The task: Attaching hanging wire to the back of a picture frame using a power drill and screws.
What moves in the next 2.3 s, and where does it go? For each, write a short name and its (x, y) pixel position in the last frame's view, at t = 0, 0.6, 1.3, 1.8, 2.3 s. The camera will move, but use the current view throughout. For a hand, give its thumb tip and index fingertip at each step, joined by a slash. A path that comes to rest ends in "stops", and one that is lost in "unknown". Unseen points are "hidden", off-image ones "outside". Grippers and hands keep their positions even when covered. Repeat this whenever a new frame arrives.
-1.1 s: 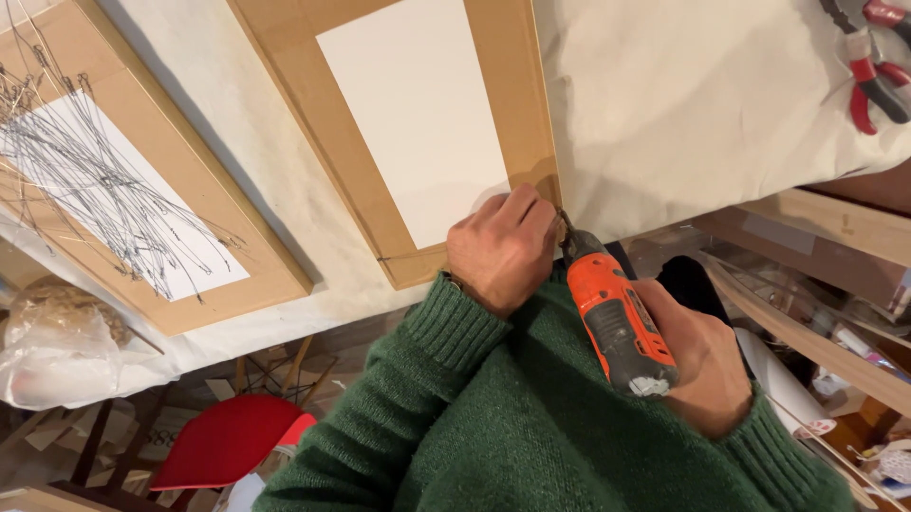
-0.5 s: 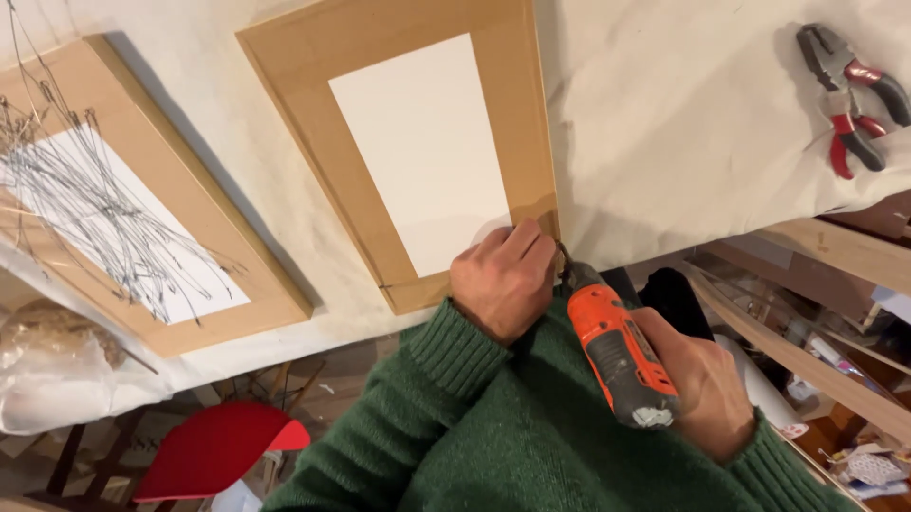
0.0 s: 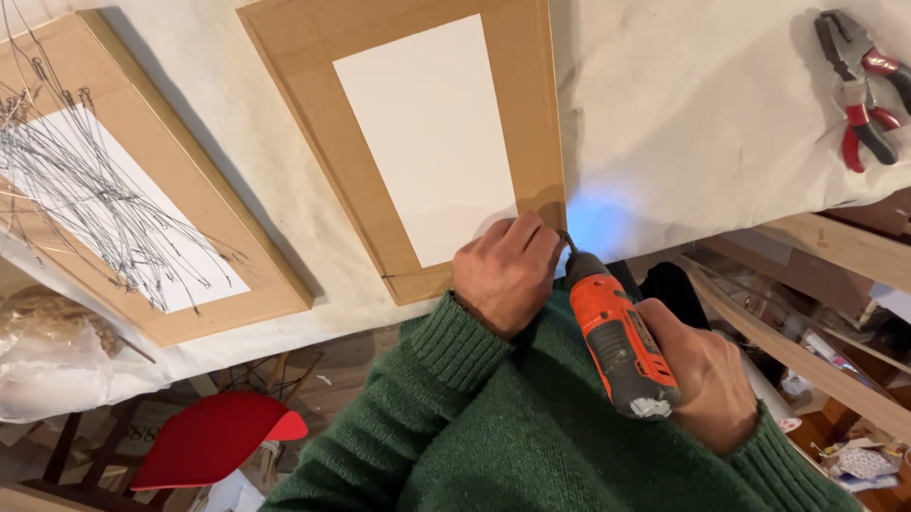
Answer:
orange and black cordless drill: (623, 341) (629, 340) (723, 211) (715, 247) (715, 247)
thin metal hanging wire: (446, 263) (449, 267) (485, 280) (487, 290) (465, 316)
left hand: (557, 242)/(548, 246) (558, 250)/(546, 254) (409, 322)/(392, 290) (414, 339)/(403, 307) (415, 341)/(389, 307)
right hand: (629, 357)/(632, 325) (625, 365)/(636, 317) (726, 248)/(737, 176) (535, 318)/(523, 278) (480, 323)/(474, 300)

